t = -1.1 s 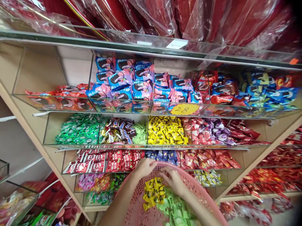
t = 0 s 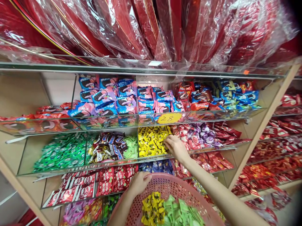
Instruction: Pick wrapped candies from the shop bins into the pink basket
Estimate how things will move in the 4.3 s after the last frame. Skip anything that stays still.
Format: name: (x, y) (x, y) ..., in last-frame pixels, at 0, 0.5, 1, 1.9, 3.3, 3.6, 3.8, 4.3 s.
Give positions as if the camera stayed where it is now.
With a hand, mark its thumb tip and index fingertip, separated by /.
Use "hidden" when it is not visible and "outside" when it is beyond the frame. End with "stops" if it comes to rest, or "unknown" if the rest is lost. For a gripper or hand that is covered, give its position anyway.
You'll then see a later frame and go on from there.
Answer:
pink plastic basket: (165, 206) (167, 208) (166, 205) (161, 202) (167, 225) outside (168, 222) (166, 214)
yellow wrapped candy: hidden hidden hidden hidden (156, 190) (162, 194) hidden hidden
right hand: (165, 142)/(163, 144) (168, 155)/(166, 156) unknown

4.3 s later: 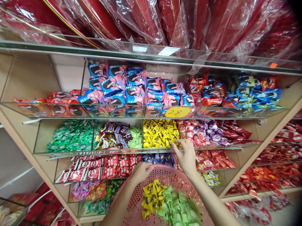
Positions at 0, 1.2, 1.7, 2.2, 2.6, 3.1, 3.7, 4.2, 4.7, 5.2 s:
pink plastic basket: (164, 201) (167, 215) (167, 208) (166, 205) (166, 206) (167, 215) (166, 209) (164, 203) (165, 210) (166, 207)
right hand: (173, 143)/(173, 143) (158, 178)/(156, 181) (168, 149)/(168, 153) (165, 138)/(165, 139) (170, 133)/(169, 135) (165, 180)/(163, 184) (161, 159)/(161, 162) (146, 137)/(148, 142) (161, 161)/(162, 167) (166, 180)/(166, 185)

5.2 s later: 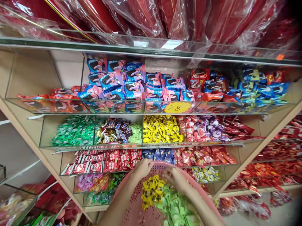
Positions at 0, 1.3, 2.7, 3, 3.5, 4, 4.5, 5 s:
pink plastic basket: (165, 198) (164, 192) (167, 199) (167, 197) (167, 197) (167, 199) (167, 202) (166, 201)
yellow wrapped candy: hidden hidden hidden hidden hidden (163, 137) (159, 173) (159, 174)
right hand: (165, 174)/(166, 178) (169, 134)/(170, 137) (161, 136)/(166, 139) (156, 139)/(164, 142) (160, 139)/(163, 143) (165, 136)/(169, 141) (165, 172)/(166, 176) (164, 173)/(164, 175)

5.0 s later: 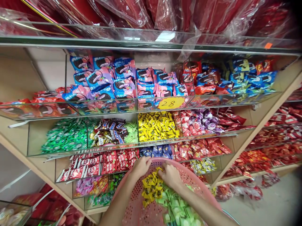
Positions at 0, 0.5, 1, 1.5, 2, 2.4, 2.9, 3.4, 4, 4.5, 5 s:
pink plastic basket: (166, 197) (167, 199) (165, 195) (167, 193) (167, 195) (169, 202) (168, 204) (168, 203) (168, 196) stops
yellow wrapped candy: (158, 171) (161, 165) hidden hidden hidden hidden hidden hidden hidden hidden hidden
yellow wrapped candy: hidden hidden hidden hidden hidden (157, 152) (157, 171) hidden hidden hidden hidden
yellow wrapped candy: hidden hidden hidden hidden hidden hidden hidden hidden (156, 136) (153, 151) hidden
right hand: (162, 169)/(162, 171) (164, 166)/(164, 168) (162, 163)/(161, 164) (159, 132)/(162, 133) (163, 129)/(163, 132) (163, 148)/(165, 153) (157, 167)/(162, 171) (162, 164)/(167, 169) (157, 132)/(158, 135) (160, 148)/(160, 152) (162, 162)/(162, 166)

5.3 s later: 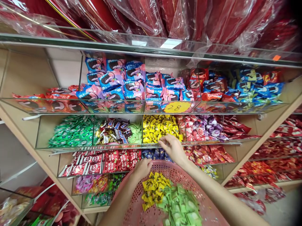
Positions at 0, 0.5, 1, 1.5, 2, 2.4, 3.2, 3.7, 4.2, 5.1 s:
pink plastic basket: (168, 198) (167, 197) (167, 200) (166, 196) (165, 193) (163, 193) (167, 205) (166, 202) (166, 198) (169, 205)
yellow wrapped candy: hidden (155, 136) (156, 174) hidden hidden hidden hidden hidden hidden hidden
yellow wrapped candy: hidden hidden hidden hidden hidden (162, 132) (158, 174) hidden hidden hidden
right hand: (159, 141)/(159, 142) (158, 133)/(157, 136) (159, 169)/(159, 174) (163, 162)/(162, 167) (164, 131)/(163, 130) (164, 131)/(163, 132) (165, 169)/(163, 173) (160, 163)/(160, 165) (150, 136)/(148, 136) (164, 168)/(165, 172)

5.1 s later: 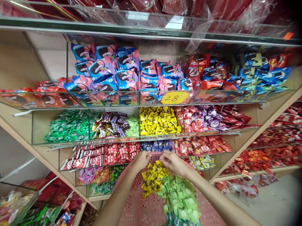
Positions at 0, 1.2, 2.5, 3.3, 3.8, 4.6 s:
yellow wrapped candy: hidden hidden hidden (144, 131) (150, 167) (154, 174)
right hand: (162, 159)/(163, 164) (155, 127)/(154, 128) (160, 157)/(160, 160) (146, 126)/(148, 129) (153, 167)/(154, 171) (158, 174)/(157, 177)

